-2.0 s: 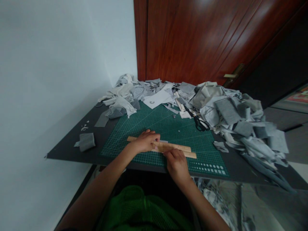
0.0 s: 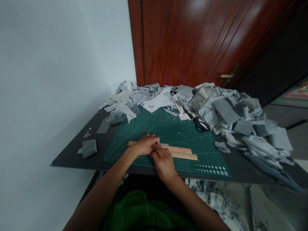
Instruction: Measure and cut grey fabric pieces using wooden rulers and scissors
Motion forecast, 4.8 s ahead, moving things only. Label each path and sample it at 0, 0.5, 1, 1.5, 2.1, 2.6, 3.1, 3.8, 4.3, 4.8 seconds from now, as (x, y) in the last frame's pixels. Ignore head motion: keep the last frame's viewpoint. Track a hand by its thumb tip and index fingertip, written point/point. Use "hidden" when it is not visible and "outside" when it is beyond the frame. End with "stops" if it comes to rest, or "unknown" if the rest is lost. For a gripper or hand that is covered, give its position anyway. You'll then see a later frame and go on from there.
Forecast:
left hand: (154, 148)/(156, 148) (155, 150)/(157, 147) (155, 151)/(157, 147) (154, 149)/(156, 148) (153, 149)/(157, 151) (159, 155)/(158, 156) (162, 156)/(159, 152) (157, 155)/(158, 154) (154, 154)/(159, 148) (155, 154)/(158, 148)
right hand: (153, 155)/(150, 155) (161, 156)/(157, 155) (172, 158)/(167, 160) (172, 152)/(165, 154) (172, 143)/(173, 142) (170, 151)/(166, 152) (170, 152)/(165, 152) (183, 148)/(181, 148) stops

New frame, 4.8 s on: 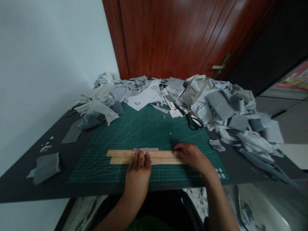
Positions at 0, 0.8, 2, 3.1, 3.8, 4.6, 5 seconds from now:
right hand: (177, 153)/(174, 151) (174, 164)/(168, 154) (175, 164)/(168, 154) (187, 164)/(180, 150) (184, 160)/(180, 152) (184, 164)/(179, 155) (175, 155)/(171, 155)

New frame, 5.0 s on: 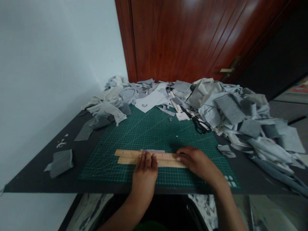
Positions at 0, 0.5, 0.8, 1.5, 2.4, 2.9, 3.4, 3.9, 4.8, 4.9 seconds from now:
left hand: (149, 164)/(153, 156) (149, 165)/(154, 157) (150, 165)/(155, 157) (150, 165)/(156, 157) (151, 165)/(156, 157) (151, 165)/(156, 157) (151, 164)/(156, 156) (153, 163)/(159, 157) (153, 162)/(156, 156) (153, 162)/(156, 155)
right hand: (182, 158)/(178, 157) (166, 164)/(160, 159) (166, 165)/(161, 159) (186, 156)/(182, 155) (191, 158)/(188, 157) (175, 159)/(166, 154) unknown

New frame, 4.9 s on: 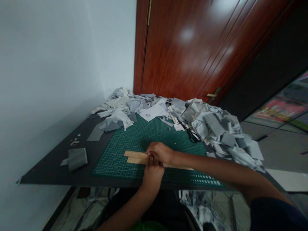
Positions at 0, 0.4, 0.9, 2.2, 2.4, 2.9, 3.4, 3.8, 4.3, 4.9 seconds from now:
wooden ruler: (155, 158) (156, 158) (156, 158) (156, 156) (157, 156) (157, 153) (159, 142) (161, 137) stops
wooden ruler: (160, 164) (160, 164) (160, 164) (161, 162) (162, 162) (159, 156) (160, 146) (160, 142) (162, 144) (162, 144)
small grey fabric rectangle: (156, 153) (156, 153) (156, 153) (156, 153) (156, 153) (156, 153) (156, 150) (148, 150) (154, 152) (156, 154)
left hand: (156, 163)/(158, 158) (156, 164)/(158, 158) (156, 163)/(158, 157) (155, 164)/(159, 158) (156, 164)/(159, 158) (168, 168)/(167, 164) (171, 170)/(163, 154) (159, 158)/(154, 157) (158, 161)/(159, 155) (156, 158)/(157, 149)
right hand: (151, 154)/(148, 157) (151, 154)/(152, 157) (159, 155)/(159, 158) (176, 154)/(175, 147) (174, 168)/(173, 157) (174, 163)/(174, 161) (178, 151)/(172, 147) (170, 142)/(168, 144) (192, 141)/(193, 139) (191, 134)/(189, 137)

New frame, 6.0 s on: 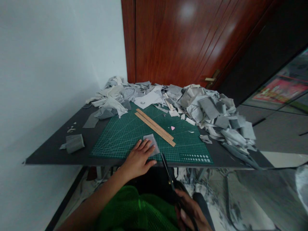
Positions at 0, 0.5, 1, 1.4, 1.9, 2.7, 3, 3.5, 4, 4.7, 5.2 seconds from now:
black tailor's scissors: (174, 189) (169, 184) (166, 180) (166, 179) (165, 179) (164, 176) (161, 171) stops
right hand: (182, 211)/(172, 192) (176, 203)/(172, 190) (169, 197)/(167, 187) (170, 197)/(167, 188) (168, 197)/(168, 187) (171, 192)/(170, 185) (166, 185)/(166, 180) (165, 186)/(166, 180) (165, 186)/(165, 179) (165, 189)/(166, 181) (165, 189)/(166, 180)

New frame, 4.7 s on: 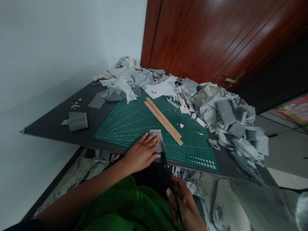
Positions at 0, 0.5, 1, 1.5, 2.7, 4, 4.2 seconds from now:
black tailor's scissors: (167, 171) (167, 171) (169, 172) (164, 164) stops
left hand: (159, 155)/(160, 142) (159, 156)/(160, 143) (160, 158)/(158, 140) (162, 165)/(159, 141) stops
right hand: (169, 188)/(168, 178) (169, 188)/(168, 178) (174, 187)/(171, 182) (165, 178)/(165, 173) stops

